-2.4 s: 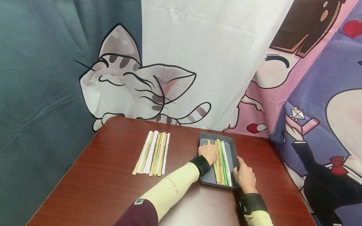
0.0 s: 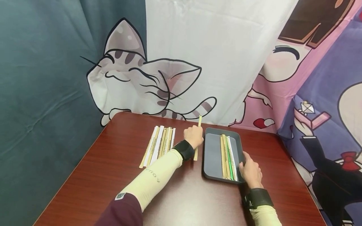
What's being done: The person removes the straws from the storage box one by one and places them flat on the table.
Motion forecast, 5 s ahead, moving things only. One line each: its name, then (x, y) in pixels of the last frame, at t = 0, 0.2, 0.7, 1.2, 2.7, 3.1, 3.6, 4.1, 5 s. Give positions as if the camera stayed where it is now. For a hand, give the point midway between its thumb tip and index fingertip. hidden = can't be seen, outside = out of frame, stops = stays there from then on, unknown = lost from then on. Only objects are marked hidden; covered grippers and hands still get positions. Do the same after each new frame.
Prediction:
tan paper-wrapped straw: (198, 138) (193, 137) (180, 140) (176, 145) (173, 148) stops
left hand: (196, 136) (191, 136) (178, 138) (175, 142) (173, 142) (184, 134) (205, 137) (213, 140) (219, 153)

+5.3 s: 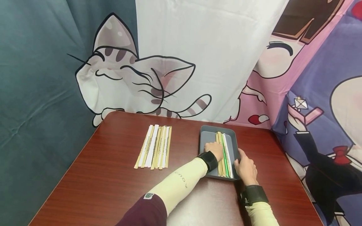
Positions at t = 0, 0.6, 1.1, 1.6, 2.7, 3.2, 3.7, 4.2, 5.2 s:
tan paper-wrapped straw: (219, 154) (218, 154) (218, 154) (218, 155) (216, 152) (216, 146) (210, 141) (196, 139) (173, 137)
left hand: (216, 151) (216, 152) (217, 151) (217, 152) (215, 153) (213, 150) (208, 142) (195, 136) (171, 137)

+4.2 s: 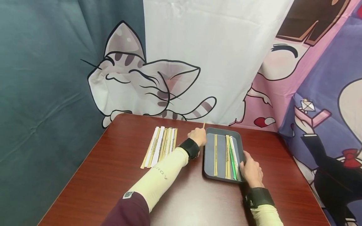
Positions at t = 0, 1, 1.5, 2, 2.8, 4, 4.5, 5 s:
tan paper-wrapped straw: (201, 141) (178, 138) (176, 145) (175, 149) stops
left hand: (199, 138) (176, 139) (175, 144) (174, 146) (178, 143) (206, 133) (216, 140) (216, 147)

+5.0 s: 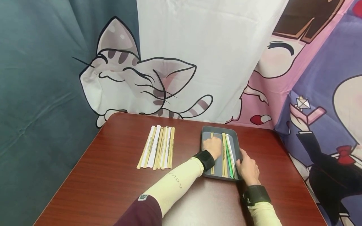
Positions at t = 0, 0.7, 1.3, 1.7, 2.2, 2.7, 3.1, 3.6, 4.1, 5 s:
tan paper-wrapped straw: (212, 153) (210, 153) (210, 152) (209, 149) (201, 142) (192, 139) (182, 139) (177, 141) (176, 145) (174, 147)
left hand: (213, 145) (211, 150) (211, 150) (210, 147) (200, 138) (191, 134) (181, 133) (176, 135) (176, 138) (175, 141)

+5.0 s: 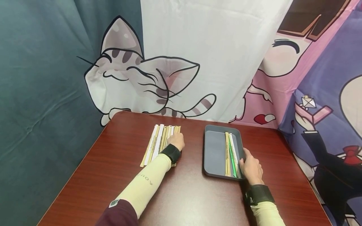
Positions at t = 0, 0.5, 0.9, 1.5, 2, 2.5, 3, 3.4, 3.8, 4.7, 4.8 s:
left hand: (178, 140) (179, 135) (186, 127) (203, 128) (217, 132) (222, 139) (224, 143) (226, 148) stops

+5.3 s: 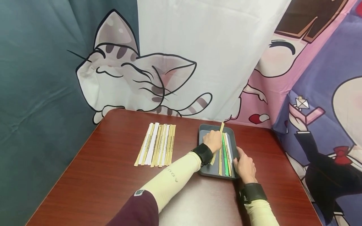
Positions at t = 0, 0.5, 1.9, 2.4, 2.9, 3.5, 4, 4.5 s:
tan paper-wrapped straw: (217, 144) (191, 135) (176, 139) (175, 144) stops
left hand: (214, 140) (189, 131) (172, 135) (171, 140) (171, 140) (171, 141) (181, 129) (202, 128)

